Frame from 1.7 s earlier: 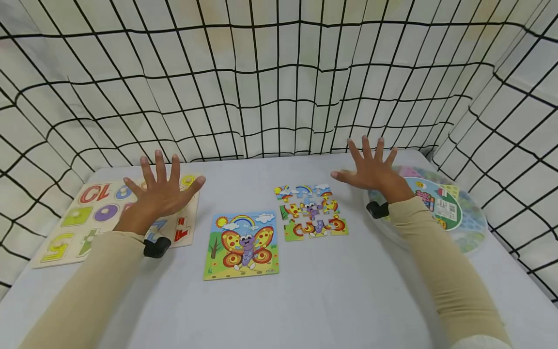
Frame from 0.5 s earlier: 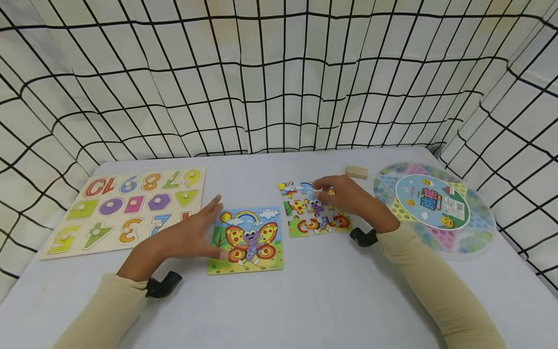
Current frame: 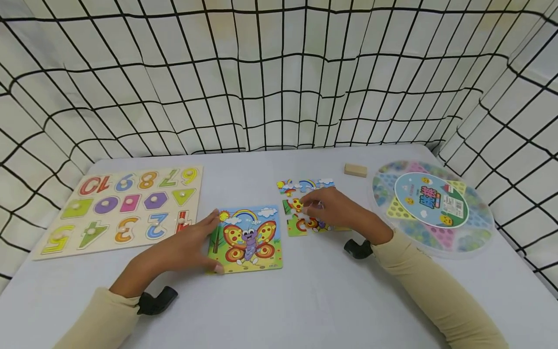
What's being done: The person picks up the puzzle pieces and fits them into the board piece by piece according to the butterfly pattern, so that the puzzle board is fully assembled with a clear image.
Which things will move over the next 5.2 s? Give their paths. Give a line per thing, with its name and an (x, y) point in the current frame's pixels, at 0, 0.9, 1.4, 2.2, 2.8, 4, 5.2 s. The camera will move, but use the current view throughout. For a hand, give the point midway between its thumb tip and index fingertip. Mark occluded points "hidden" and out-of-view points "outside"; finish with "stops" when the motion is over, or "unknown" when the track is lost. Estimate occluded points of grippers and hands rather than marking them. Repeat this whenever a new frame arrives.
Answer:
jigsaw corner piece with grass and orange left wing: (296, 228) (296, 226) (297, 226) (286, 226) (259, 240) (226, 255) (226, 257)
right hand: (291, 207) (282, 224) (283, 223) (273, 216) (247, 227) (216, 244) (215, 252)

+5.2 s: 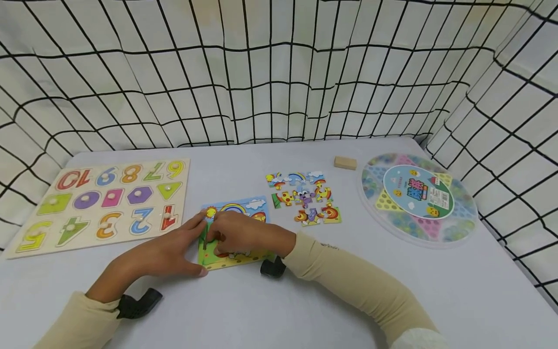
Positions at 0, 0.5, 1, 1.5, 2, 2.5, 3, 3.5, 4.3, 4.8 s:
right hand: (202, 247) (205, 235) (234, 215) (271, 206) (286, 212) (297, 206) (299, 205) (295, 211) (297, 218) (296, 217)

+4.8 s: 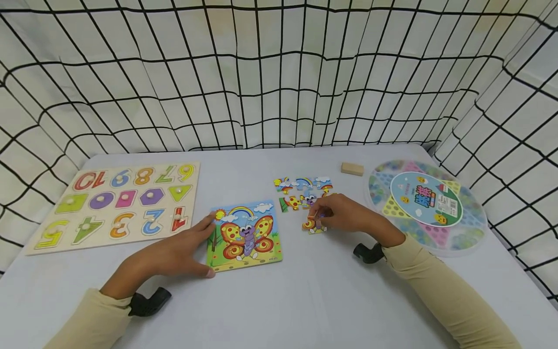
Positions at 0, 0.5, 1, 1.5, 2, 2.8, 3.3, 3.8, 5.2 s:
jigsaw piece with butterfly's lower body: (314, 224) (311, 222) (301, 218) (289, 218) (274, 225) (250, 244) (247, 247) (244, 250) (242, 251)
right hand: (303, 221) (297, 217) (289, 213) (278, 215) (261, 222) (237, 238) (232, 244) (229, 244) (228, 247)

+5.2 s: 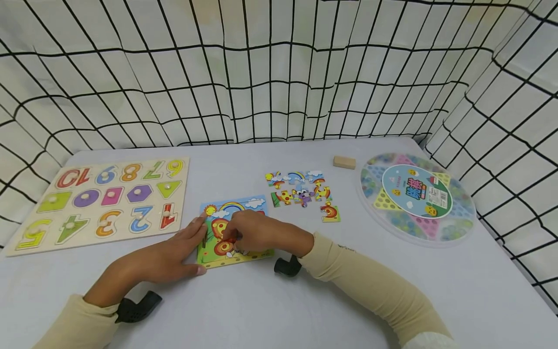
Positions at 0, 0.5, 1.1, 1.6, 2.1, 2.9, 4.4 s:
right hand: (219, 244) (217, 245) (225, 229) (242, 232) (262, 227) (308, 210) (318, 204)

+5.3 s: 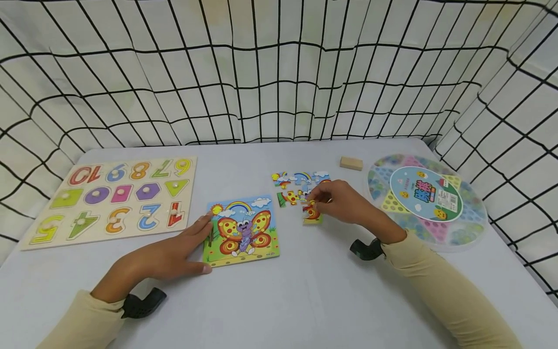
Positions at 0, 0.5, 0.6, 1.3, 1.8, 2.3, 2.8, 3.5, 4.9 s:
jigsaw corner piece with orange right wing: (312, 213) (294, 221) (290, 224) (269, 239) (262, 241) stops
right hand: (301, 205) (283, 210) (278, 213) (257, 228) (250, 229) (248, 232) (247, 236) (248, 237) (255, 220)

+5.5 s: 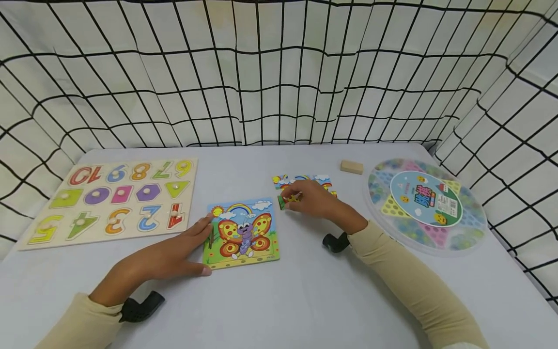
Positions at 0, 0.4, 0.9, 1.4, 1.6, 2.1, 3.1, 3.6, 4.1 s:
jigsaw piece with tree and yellow wing: (288, 201) (288, 200) (287, 202) (287, 203) (287, 203) (288, 204) (262, 205) (246, 216) (225, 229)
right hand: (273, 202) (275, 200) (273, 200) (272, 201) (272, 202) (274, 200) (248, 199) (230, 210) (213, 220)

